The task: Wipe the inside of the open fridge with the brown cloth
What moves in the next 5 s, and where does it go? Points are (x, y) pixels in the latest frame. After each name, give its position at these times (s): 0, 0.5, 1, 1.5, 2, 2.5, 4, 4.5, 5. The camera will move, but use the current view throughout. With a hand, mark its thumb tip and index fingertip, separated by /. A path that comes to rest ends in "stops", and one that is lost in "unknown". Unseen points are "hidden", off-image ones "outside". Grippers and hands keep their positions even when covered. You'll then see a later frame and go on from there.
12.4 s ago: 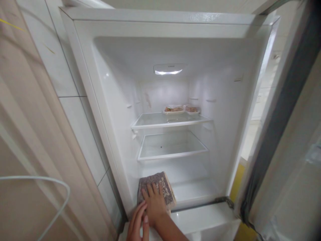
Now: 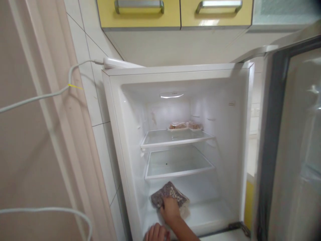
brown patterned cloth: (169, 196) (148, 204) (147, 194) (147, 186) (151, 165) hidden (150, 173) (152, 164) (150, 182)
right hand: (161, 207)/(160, 201) (152, 185)/(143, 195) (166, 197)/(163, 193) (202, 198)/(200, 191) (203, 201)/(200, 192) (203, 201)/(200, 192) (204, 200)/(200, 192) (204, 204)/(200, 195) (204, 200)/(201, 193)

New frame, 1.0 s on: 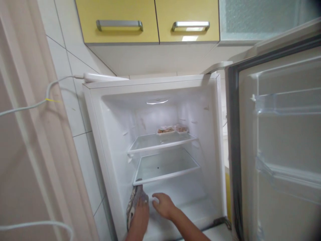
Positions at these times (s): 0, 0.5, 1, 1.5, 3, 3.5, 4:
brown patterned cloth: (135, 201) (136, 192) (142, 171) hidden (141, 179) (143, 169) (140, 188)
left hand: (151, 204)/(152, 199) (143, 205)/(148, 193) (148, 177)/(150, 169) unknown
right hand: (154, 201)/(151, 198) (190, 199)/(189, 192) (192, 203)/(190, 194) (192, 203)/(190, 194) (193, 201)/(190, 194) (194, 205)/(190, 196) (193, 201)/(191, 194)

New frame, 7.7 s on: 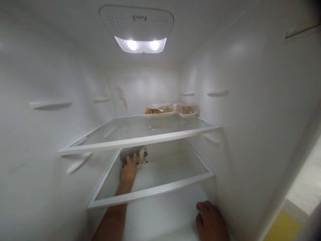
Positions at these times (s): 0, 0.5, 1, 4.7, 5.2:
brown patterned cloth: (134, 157) (155, 154) (184, 161) hidden (207, 189)
left hand: (136, 164)/(137, 155) (162, 160)/(152, 151) (190, 165)/(187, 153) unknown

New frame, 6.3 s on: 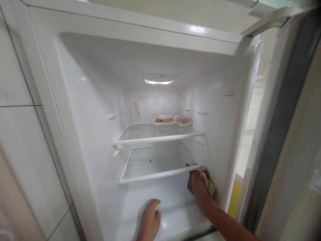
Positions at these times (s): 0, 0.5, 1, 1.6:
brown patterned cloth: (203, 181) hidden hidden (197, 206)
left hand: (156, 214)/(162, 202) (145, 224)/(153, 218) (144, 221)/(152, 218) (143, 221)/(150, 220)

